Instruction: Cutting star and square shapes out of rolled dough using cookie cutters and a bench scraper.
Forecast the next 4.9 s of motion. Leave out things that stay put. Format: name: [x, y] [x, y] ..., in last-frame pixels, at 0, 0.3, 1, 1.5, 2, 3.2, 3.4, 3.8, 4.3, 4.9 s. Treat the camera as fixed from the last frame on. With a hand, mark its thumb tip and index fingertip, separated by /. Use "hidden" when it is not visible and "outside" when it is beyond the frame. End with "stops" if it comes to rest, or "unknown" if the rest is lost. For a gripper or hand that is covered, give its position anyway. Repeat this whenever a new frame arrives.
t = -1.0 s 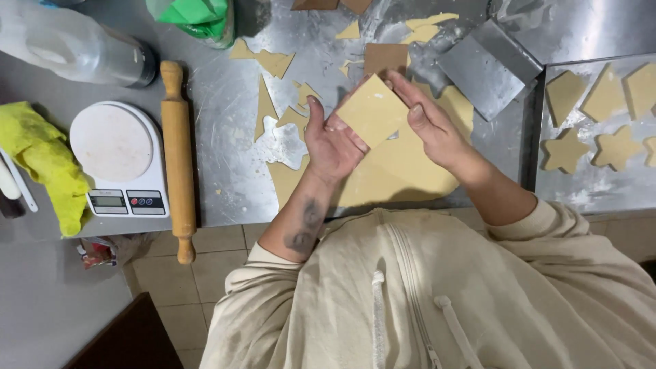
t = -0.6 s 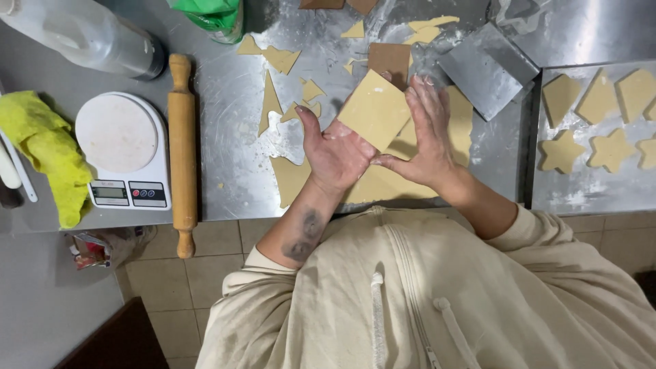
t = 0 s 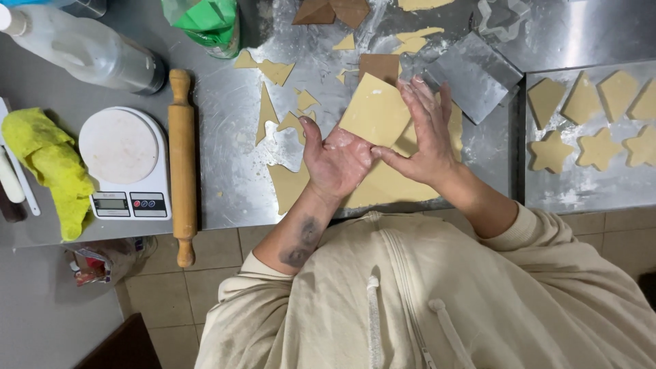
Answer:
square piece of dough: [375, 110] [379, 110] [396, 139] [416, 152] [444, 142] [479, 144] [475, 155] [453, 148] [463, 153] [469, 157]
left hand: [296, 118]/[373, 98] [298, 115]/[376, 97] [345, 112]/[403, 123] [370, 113]/[423, 125] [385, 110]/[446, 112] [396, 116]/[476, 116] [403, 112]/[471, 139] [439, 132]/[453, 139] [463, 140]/[474, 135] [433, 114]/[487, 136]
right hand: [374, 153]/[407, 92] [377, 164]/[421, 90] [469, 123]/[426, 76] [453, 143]/[434, 89] [381, 220]/[389, 138] [499, 147]/[489, 131] [494, 145]/[481, 124] [575, 133]/[549, 69] [561, 143]/[552, 69] [577, 113]/[564, 56]

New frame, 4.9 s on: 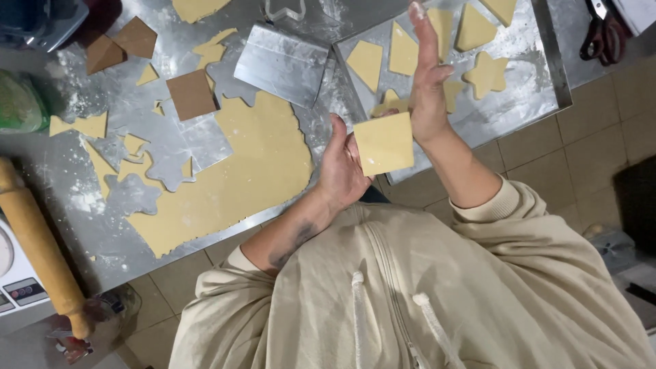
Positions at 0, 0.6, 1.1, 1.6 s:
square piece of dough: [383, 144] [396, 144] [437, 140] [396, 154]
left hand: [330, 116]/[394, 116] [356, 123]/[402, 118] [330, 106]/[350, 91] [350, 139]/[356, 134]
right hand: [451, 72]/[423, 14] [434, 117]/[401, 113] [452, 141]/[440, 123] [406, 148]/[396, 136]

